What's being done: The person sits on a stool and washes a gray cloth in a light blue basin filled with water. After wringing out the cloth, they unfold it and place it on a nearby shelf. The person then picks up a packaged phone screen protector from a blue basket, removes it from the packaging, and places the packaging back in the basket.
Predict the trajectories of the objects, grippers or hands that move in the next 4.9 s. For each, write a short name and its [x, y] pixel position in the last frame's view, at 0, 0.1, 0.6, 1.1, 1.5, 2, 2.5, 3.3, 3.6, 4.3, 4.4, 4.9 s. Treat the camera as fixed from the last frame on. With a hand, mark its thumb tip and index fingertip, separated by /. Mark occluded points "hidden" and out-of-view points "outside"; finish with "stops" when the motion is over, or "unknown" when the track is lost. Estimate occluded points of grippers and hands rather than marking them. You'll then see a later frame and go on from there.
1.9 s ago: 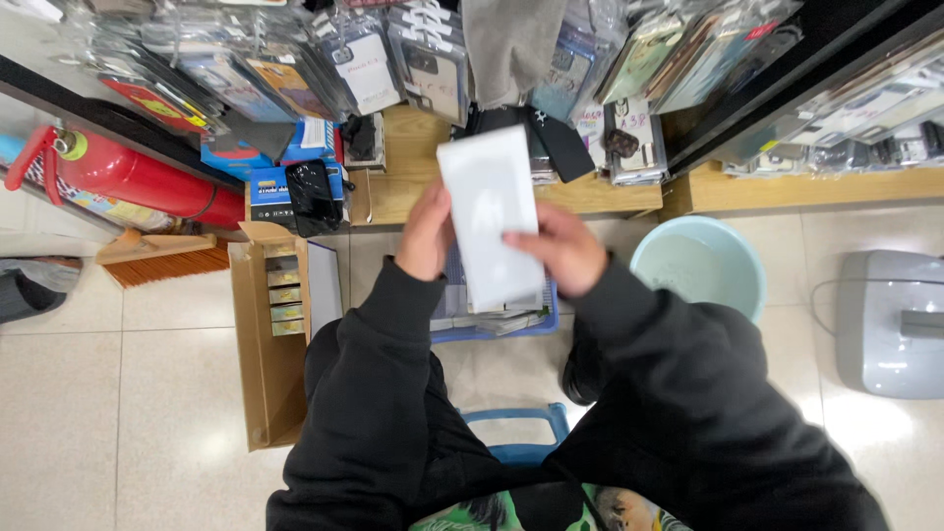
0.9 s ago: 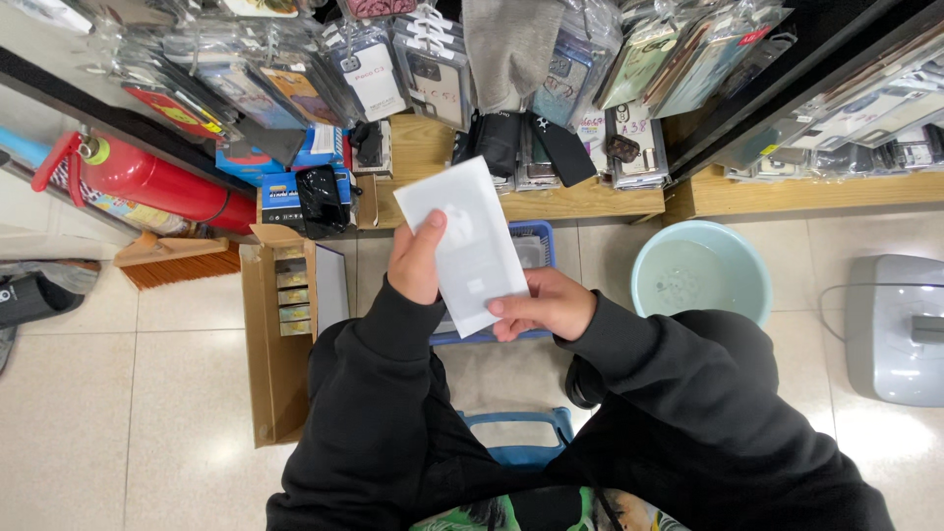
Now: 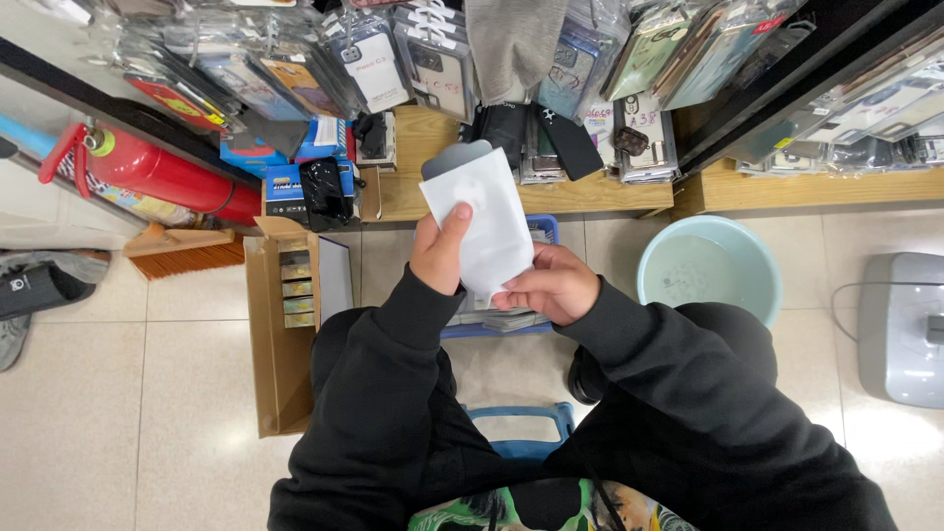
white translucent packaging sleeve: [481, 226] [485, 222] [497, 227] [558, 268] [580, 293] [568, 313] [531, 369] [507, 341] [490, 331] [500, 343] [507, 346] [474, 328]
black screen protector with gorilla print: [457, 156] [463, 150] [501, 179] [581, 186] [625, 188] [613, 211] [549, 275] [518, 258] [495, 244] [512, 259] [518, 265] [484, 241]
left hand: [477, 199]/[488, 198] [479, 213]/[494, 201] [499, 231]/[491, 206] [542, 262]/[534, 214] [566, 332]/[573, 283] [571, 322]/[588, 293] [511, 265]/[581, 263] [485, 252]/[545, 240] [453, 224]/[510, 220] [476, 244]/[537, 240] [486, 250]/[541, 242] [442, 219]/[523, 212]
right hand: [504, 282]/[495, 265] [509, 281]/[496, 259] [536, 221]/[545, 169] [606, 215]/[570, 151] [687, 171]/[630, 119] [687, 153]/[628, 113] [600, 217]/[547, 178] [546, 281]/[523, 194] [514, 322]/[483, 246] [539, 272]/[532, 183] [545, 266]/[540, 178] [489, 351]/[457, 282]

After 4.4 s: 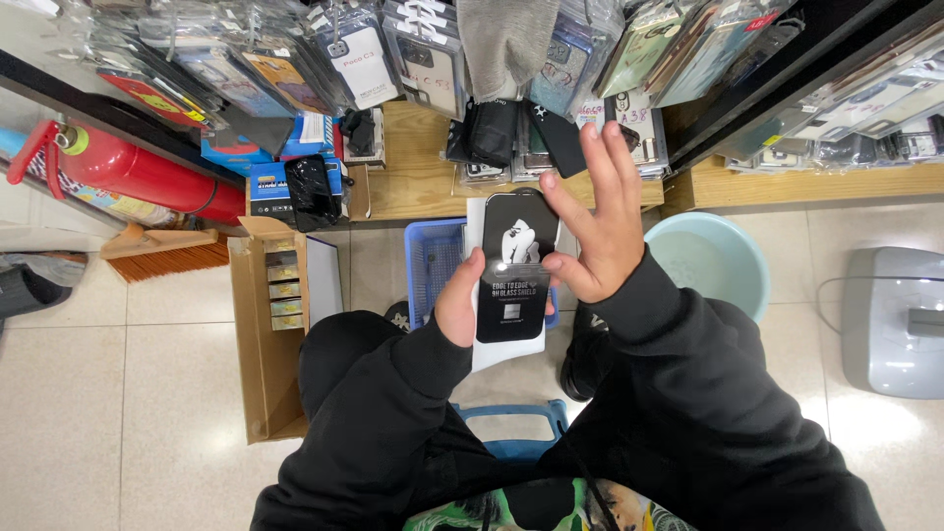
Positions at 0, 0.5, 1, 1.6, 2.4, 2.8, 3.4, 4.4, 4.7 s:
white translucent packaging sleeve: [504, 350] [471, 333] [478, 338] [492, 347] [494, 356] [502, 357] [496, 343] [461, 314] [438, 296]
black screen protector with gorilla print: [515, 267] [480, 243] [488, 248] [511, 264] [521, 280] [531, 284] [501, 260] [439, 226] [402, 214]
left hand: [482, 252]/[537, 243] [437, 221]/[520, 213] [438, 225]/[518, 213] [484, 230]/[546, 239] [474, 264]/[540, 251] [503, 261]/[551, 248] [465, 233]/[530, 236] [397, 205]/[454, 183] [357, 200]/[400, 165]
right hand: [544, 269]/[538, 179] [487, 356]/[453, 285] [496, 365]/[449, 309] [556, 303]/[529, 211] [528, 323]/[490, 253] [558, 292]/[540, 196] [553, 273]/[544, 180] [512, 313]/[481, 238] [516, 316]/[469, 260]

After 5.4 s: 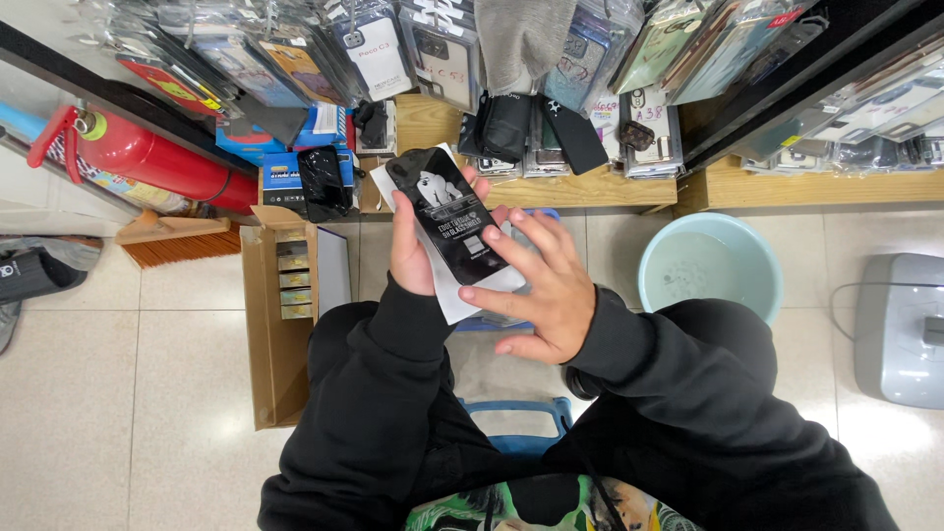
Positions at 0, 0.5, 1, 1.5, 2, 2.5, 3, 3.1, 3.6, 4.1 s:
white translucent packaging sleeve: [454, 295] [453, 292] [462, 293] [461, 298] [469, 301] [470, 245] [514, 253] [520, 252] [505, 245] [486, 244]
black screen protector with gorilla print: [448, 215] [422, 213] [431, 217] [435, 220] [469, 226] [496, 236] [542, 248] [548, 252] [576, 234] [598, 246]
left hand: [399, 192]/[470, 168] [364, 190]/[435, 163] [375, 192]/[447, 169] [380, 192]/[456, 173] [424, 201]/[473, 183] [501, 225]/[470, 167] [551, 322]/[504, 186] [557, 327]/[514, 190] [531, 283]/[501, 188] [507, 260]/[489, 183]
right hand: [499, 356]/[460, 298] [519, 330]/[485, 266] [521, 343]/[487, 271] [517, 343]/[488, 277] [507, 360]/[470, 303] [533, 334]/[487, 277] [581, 290]/[540, 220] [592, 280]/[556, 204] [638, 193]/[595, 138] [675, 180]/[566, 163]

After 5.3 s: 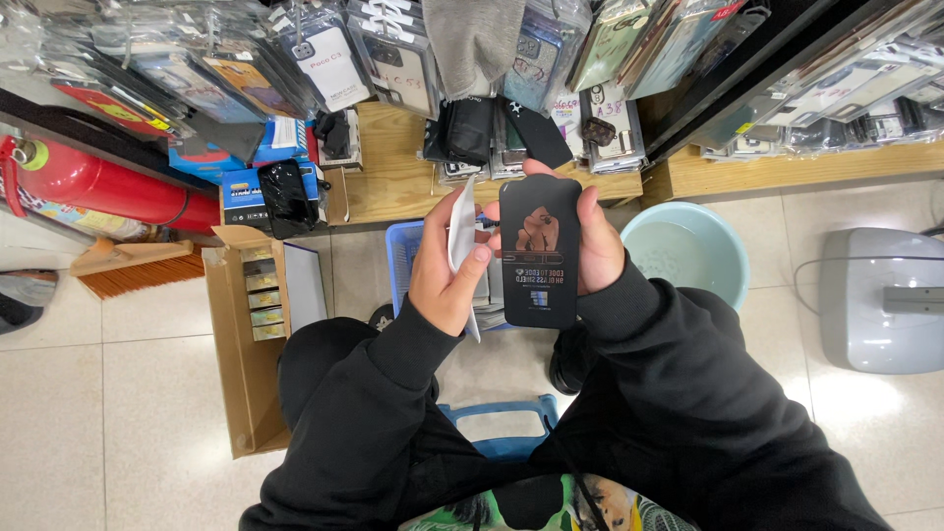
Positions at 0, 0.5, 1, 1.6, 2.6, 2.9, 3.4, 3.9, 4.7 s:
white translucent packaging sleeve: [463, 243] [463, 255] [485, 246] [497, 238] [496, 287] [478, 274] [416, 289] [508, 293] [488, 318]
black screen protector with gorilla print: [540, 252] [542, 250] [554, 223] [571, 184] hidden hidden hidden hidden hidden
left hand: [489, 245]/[465, 191] [452, 233]/[459, 183] [473, 237]/[473, 251] [472, 234]/[474, 238] [500, 245]/[489, 252] [480, 230]/[471, 238] [350, 183]/[374, 183] [515, 260]/[491, 257] [457, 231]/[467, 261]
right hand: [590, 196]/[521, 167] [595, 194]/[528, 162] [611, 193]/[580, 129] [653, 145]/[638, 121] [510, 241]/[505, 216] [491, 247]/[504, 176] [445, 331]/[448, 341] [534, 189]/[532, 213] [509, 211]/[524, 230]

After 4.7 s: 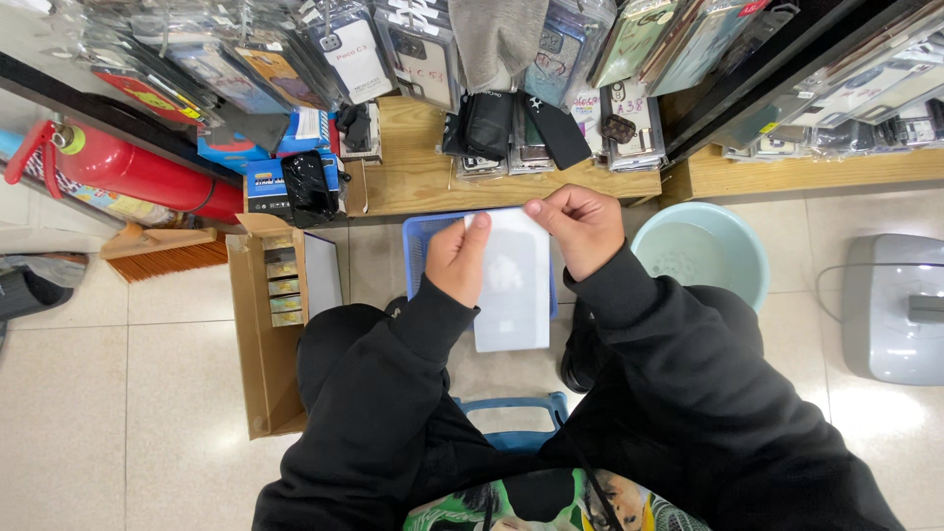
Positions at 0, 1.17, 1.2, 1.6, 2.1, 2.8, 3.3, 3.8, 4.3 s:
white translucent packaging sleeve: [512, 279] [442, 241] [441, 240] [495, 195] [477, 253] [479, 242] stops
white translucent packaging sleeve: [516, 244] [516, 244] [516, 244] [516, 244] [516, 244] [516, 244] [516, 244] [486, 167] [465, 142]
left hand: [475, 222]/[483, 251] [385, 169]/[411, 178] [385, 167]/[411, 173] [402, 172]/[397, 166] [421, 185]/[418, 178] [447, 186]/[450, 183] [453, 190]/[457, 188] [463, 193]/[467, 191] [429, 187]/[416, 170]
right hand: [527, 203]/[541, 222] [477, 280]/[479, 285] [475, 280]/[477, 286] [505, 231]/[509, 220] [491, 281]/[500, 275] [493, 268]/[505, 263] [511, 277]/[538, 260] [535, 275]/[535, 274] [531, 190]/[534, 188]

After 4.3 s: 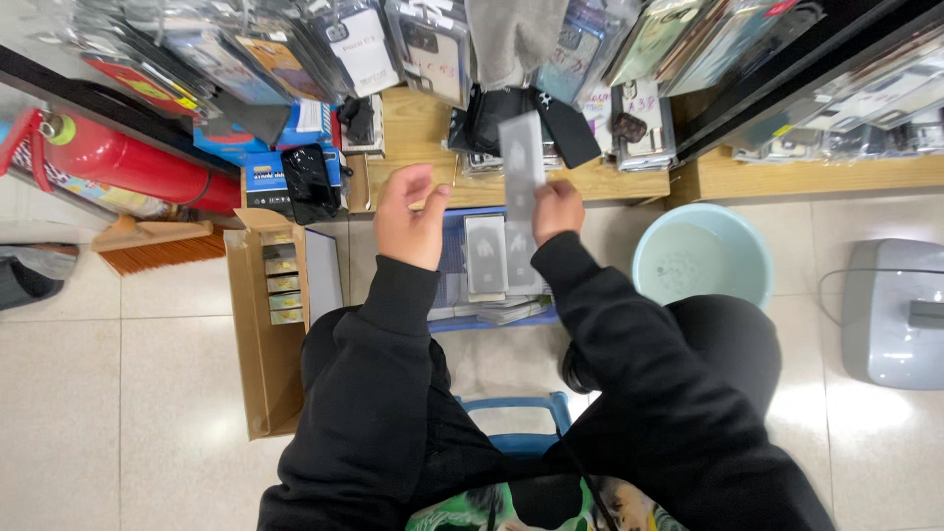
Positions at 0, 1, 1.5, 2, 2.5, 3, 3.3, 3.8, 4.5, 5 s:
black screen protector with gorilla print: hidden hidden hidden [591, 209] [673, 191] [622, 226] [599, 247] [541, 288] [508, 259] [491, 254]
white translucent packaging sleeve: [522, 165] [497, 246] [490, 244] [556, 256] [577, 336] [562, 355] [573, 355] [536, 371] [510, 337] [504, 329]
left hand: [443, 189]/[430, 170] [513, 239]/[512, 231] [514, 226]/[509, 205] [587, 309]/[549, 205] [602, 345]/[593, 311] [583, 313]/[584, 300] [548, 266]/[571, 264] [507, 233]/[531, 246] [481, 228]/[501, 211] [455, 217]/[520, 205]
right hand: [542, 189]/[544, 188] [508, 304]/[502, 296] [528, 254]/[526, 244] [609, 228]/[590, 157] [766, 143]/[704, 97] [683, 165]/[635, 134] [662, 185]/[615, 153] [585, 234]/[539, 199] [544, 248]/[531, 243] [583, 211]/[582, 196]

